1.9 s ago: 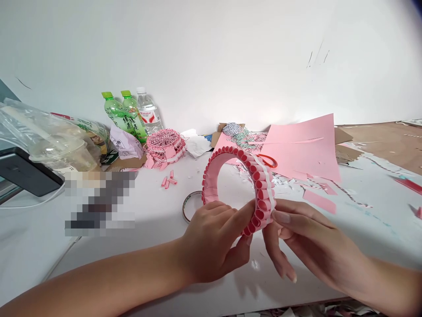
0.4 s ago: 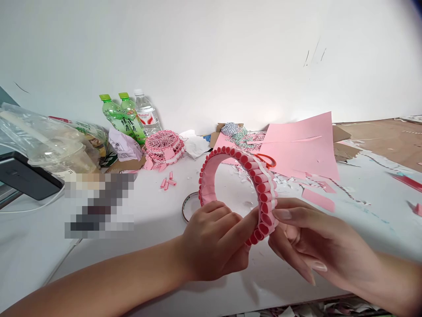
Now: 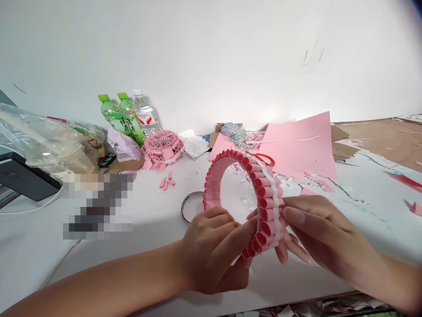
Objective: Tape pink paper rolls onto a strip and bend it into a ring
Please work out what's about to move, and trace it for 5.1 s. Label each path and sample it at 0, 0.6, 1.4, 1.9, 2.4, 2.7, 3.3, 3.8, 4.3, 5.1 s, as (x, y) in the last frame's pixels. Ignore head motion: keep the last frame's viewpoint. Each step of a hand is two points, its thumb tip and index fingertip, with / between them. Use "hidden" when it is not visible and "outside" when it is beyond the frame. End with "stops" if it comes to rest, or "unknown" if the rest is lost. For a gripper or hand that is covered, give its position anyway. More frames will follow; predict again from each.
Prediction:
ring of pink paper rolls: (243, 203) (244, 212) (224, 183) (220, 174) (211, 182) (225, 196) (240, 203) (243, 204) (246, 229) (259, 213)
left hand: (242, 250)/(267, 241) (267, 274)/(262, 252) (241, 223)/(252, 206) (234, 208)/(245, 198) (231, 208)/(229, 201) (236, 227)/(241, 209) (107, 238)/(101, 230) (104, 235)/(94, 227) (159, 272)/(169, 233) (250, 238)/(250, 218)
right hand: (276, 205)/(290, 254) (266, 211)/(292, 220) (270, 192)/(268, 197) (268, 180)/(258, 187) (245, 203)/(239, 179) (236, 197)/(232, 203) (247, 178)/(240, 186) (246, 177)/(243, 188) (245, 193)/(252, 208) (264, 182)/(250, 171)

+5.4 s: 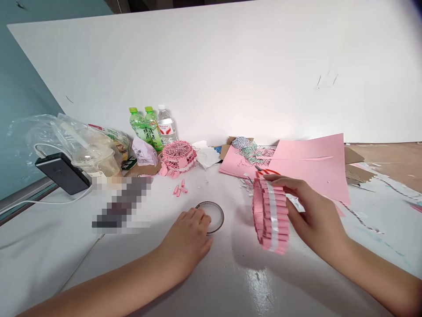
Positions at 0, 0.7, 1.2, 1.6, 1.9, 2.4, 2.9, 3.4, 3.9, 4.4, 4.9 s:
ring of pink paper rolls: (271, 215) (235, 204) (229, 215) (228, 215) (229, 211) (224, 200) stops
thin tape roll: (209, 217) (207, 175) (206, 176) (207, 177) (207, 176) (208, 176) (205, 175) stops
left hand: (207, 234)/(211, 228) (212, 186)/(211, 178) (210, 185)/(210, 178) (210, 185)/(209, 178) (210, 182)/(209, 173) (210, 181)/(210, 175) (206, 179)/(205, 186) (206, 180)/(205, 187) (206, 181)/(207, 188) (208, 185)/(210, 189) (208, 185)/(210, 189)
right hand: (284, 196)/(271, 184) (249, 244)/(241, 245) (244, 243)/(245, 249) (240, 244)/(238, 247) (242, 244)/(235, 244) (246, 215)/(237, 215) (244, 178)/(244, 173) (244, 176)/(245, 177) (258, 169)/(261, 175) (257, 197)/(263, 205) (253, 183)/(257, 188)

